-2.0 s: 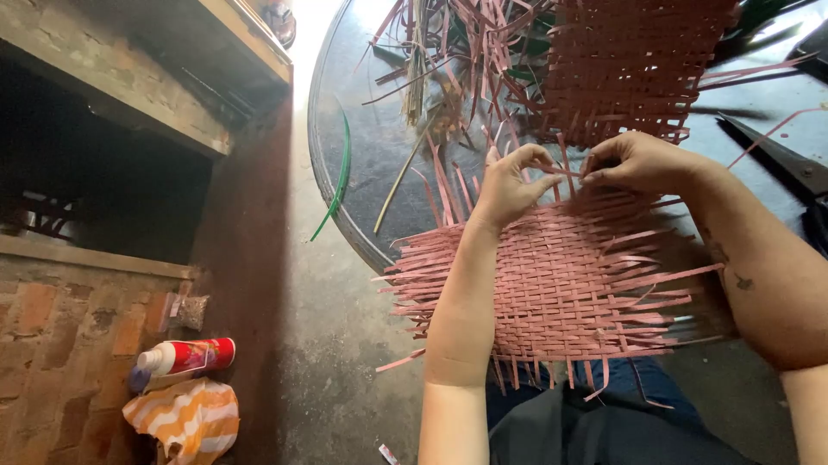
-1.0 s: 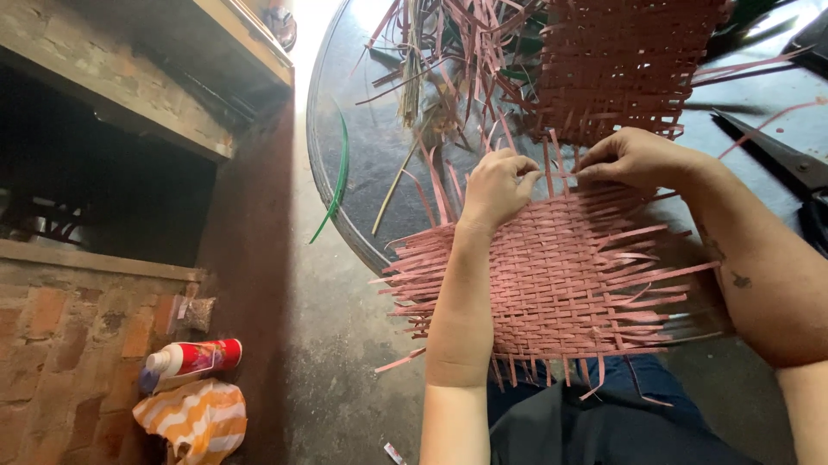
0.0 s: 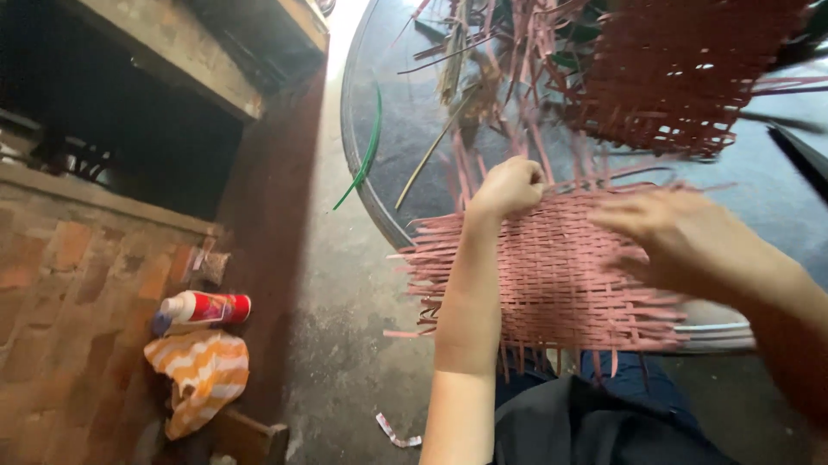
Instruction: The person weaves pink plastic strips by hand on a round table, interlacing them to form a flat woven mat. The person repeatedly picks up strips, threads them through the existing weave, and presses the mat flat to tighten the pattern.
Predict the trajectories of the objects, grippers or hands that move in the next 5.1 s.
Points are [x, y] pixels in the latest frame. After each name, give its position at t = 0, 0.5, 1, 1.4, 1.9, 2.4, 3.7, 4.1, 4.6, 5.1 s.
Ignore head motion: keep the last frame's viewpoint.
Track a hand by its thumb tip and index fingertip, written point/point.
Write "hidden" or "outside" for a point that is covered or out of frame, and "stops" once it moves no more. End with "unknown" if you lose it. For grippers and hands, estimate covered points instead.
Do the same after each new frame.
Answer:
pink woven mat with loose ends: [550, 269] [550, 270] [575, 274] [570, 273] [570, 273] [568, 273] [580, 278] stops
pink plastic weaving strip: [576, 182] [570, 182] [572, 183] [581, 184] [580, 186] [571, 191] [564, 198] [561, 197] [562, 194] [559, 189]
left hand: [539, 187]/[534, 195] [527, 187]/[527, 199] [553, 184]/[551, 191] [544, 188]/[544, 201] [536, 186]/[551, 193] [539, 191]/[552, 201] [552, 171]/[554, 173] [566, 156]/[568, 163] [554, 169]/[560, 171] [527, 168]/[542, 179]
right hand: [609, 271]/[585, 219] [595, 293]/[590, 235] [592, 190]/[579, 178] [633, 176]/[623, 161] [633, 184]/[626, 161] [612, 194]/[605, 176] [575, 199]/[573, 199] [574, 199]/[573, 195] [577, 195]/[575, 196] [580, 192]/[578, 192]

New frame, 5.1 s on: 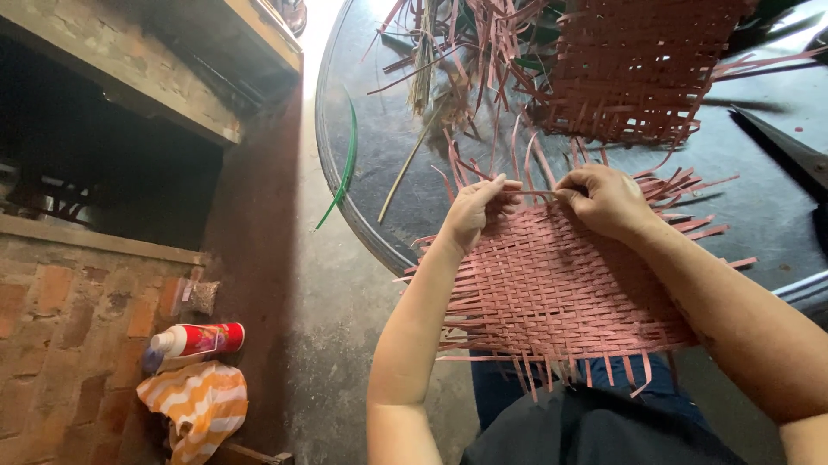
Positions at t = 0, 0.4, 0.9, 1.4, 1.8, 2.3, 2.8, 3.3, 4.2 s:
left hand: [505, 175]/[521, 185] [523, 210]/[529, 206] [504, 183]/[504, 178] [523, 186]/[517, 184] [501, 204]/[496, 201] [493, 233]/[491, 225] [493, 195]/[498, 181] [504, 201]/[510, 207] [534, 214]/[516, 197]
right hand: [560, 193]/[558, 194] [560, 189]/[558, 190] [558, 195]/[554, 189] [556, 194]/[556, 190] [554, 193]/[554, 191] [554, 190]/[553, 192] [557, 196]/[552, 189] [543, 209]/[556, 189] [542, 224]/[558, 182]

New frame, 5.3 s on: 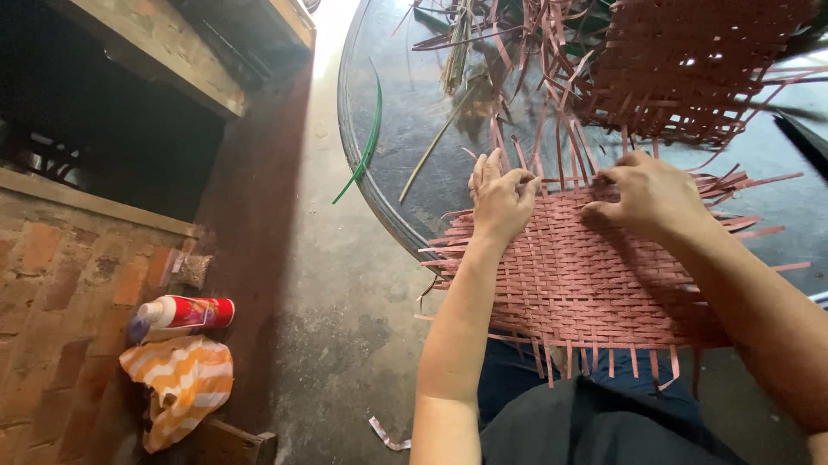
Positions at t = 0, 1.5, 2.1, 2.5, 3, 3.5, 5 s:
pink woven mat with loose ends: [590, 267] [598, 274] [590, 277] [590, 276] [590, 278] [597, 271] [608, 280]
pink plastic weaving strip: [567, 180] [547, 192] [544, 188] [543, 180] [536, 191] [545, 192] [555, 195]
left hand: [536, 181]/[537, 185] [544, 169]/[524, 170] [532, 194]/[529, 191] [536, 199]/[533, 197] [515, 200]/[517, 195] [536, 203]/[529, 195] [502, 211]/[498, 197]
right hand: [580, 210]/[601, 186] [560, 191]/[557, 186] [562, 187]/[557, 183] [565, 181]/[559, 182] [557, 190]/[555, 185] [559, 193]/[554, 188] [578, 232]/[625, 191]

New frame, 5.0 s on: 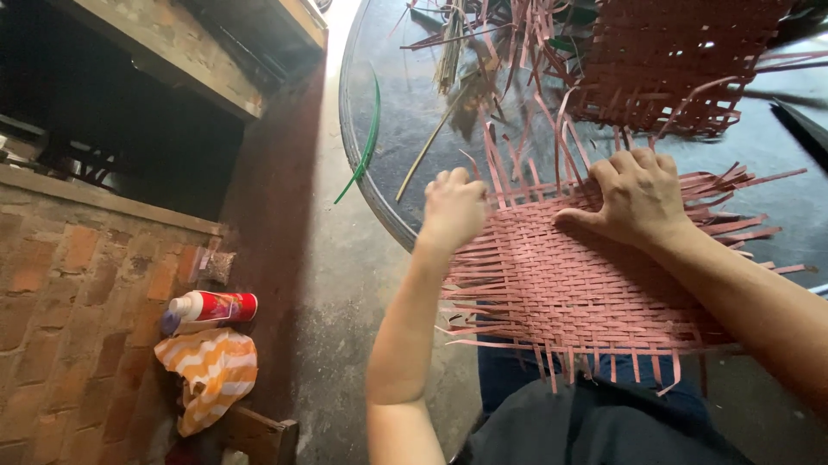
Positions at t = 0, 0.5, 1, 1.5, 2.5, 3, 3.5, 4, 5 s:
pink plastic weaving strip: [537, 189] [557, 189] [560, 189] [531, 194] [523, 194] [508, 200] [504, 207] [505, 207] [504, 199]
left hand: [486, 205]/[484, 192] [555, 211]/[538, 182] [545, 214]/[537, 189] [490, 207]/[487, 201] [492, 206]/[493, 201] [492, 211]/[495, 206] [492, 154]/[495, 148] [498, 152]/[491, 142] [488, 222]/[490, 212]
right hand: [559, 224]/[607, 183] [563, 218]/[589, 180] [560, 215]/[589, 184] [557, 223]/[587, 186] [552, 192]/[558, 167] [528, 204]/[521, 197] [529, 205]/[523, 197] [532, 205]/[523, 198] [524, 199]/[523, 195]

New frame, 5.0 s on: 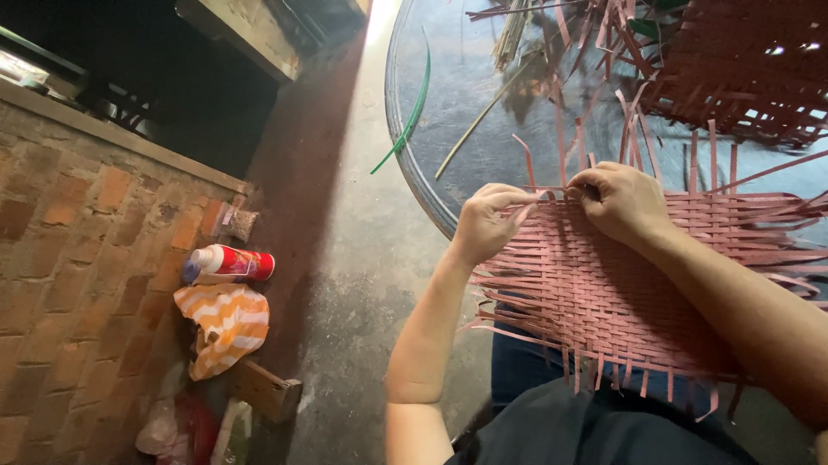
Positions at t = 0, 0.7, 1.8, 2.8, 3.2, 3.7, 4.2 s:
pink plastic weaving strip: [552, 189] [549, 193] [536, 196] [551, 196] [552, 197] hidden hidden
left hand: [533, 210]/[537, 200] [532, 189]/[524, 191] [502, 193]/[498, 191] [542, 223]/[532, 190] [543, 223]/[535, 198] [541, 221]/[533, 198] [558, 225]/[554, 207]
right hand: [574, 191]/[572, 187] [569, 197]/[569, 191] [567, 198]/[573, 193] [556, 219]/[571, 194] [562, 219]/[574, 199] [567, 217]/[571, 174] [597, 242]/[620, 174]

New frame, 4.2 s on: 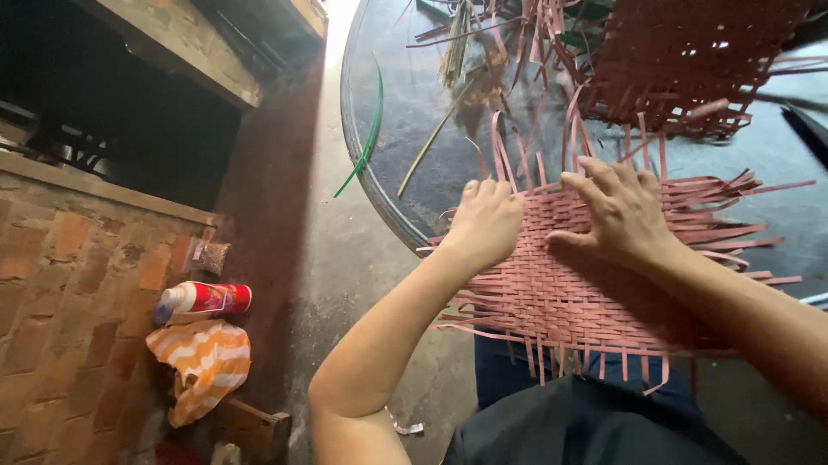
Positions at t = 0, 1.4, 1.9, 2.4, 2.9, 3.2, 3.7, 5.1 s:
left hand: [517, 228]/[511, 210] [560, 203]/[554, 188] [565, 202]/[556, 190] [563, 202]/[561, 185] [603, 172]/[615, 162] [616, 180]/[621, 172] [618, 174]/[613, 178] [619, 176]/[619, 169]
right hand: [553, 240]/[565, 175] [571, 222]/[590, 179] [579, 223]/[596, 185] [675, 172]/[655, 175] [662, 180]/[646, 181] [661, 177]/[650, 179] [716, 106]/[724, 101] [639, 175]/[628, 168]

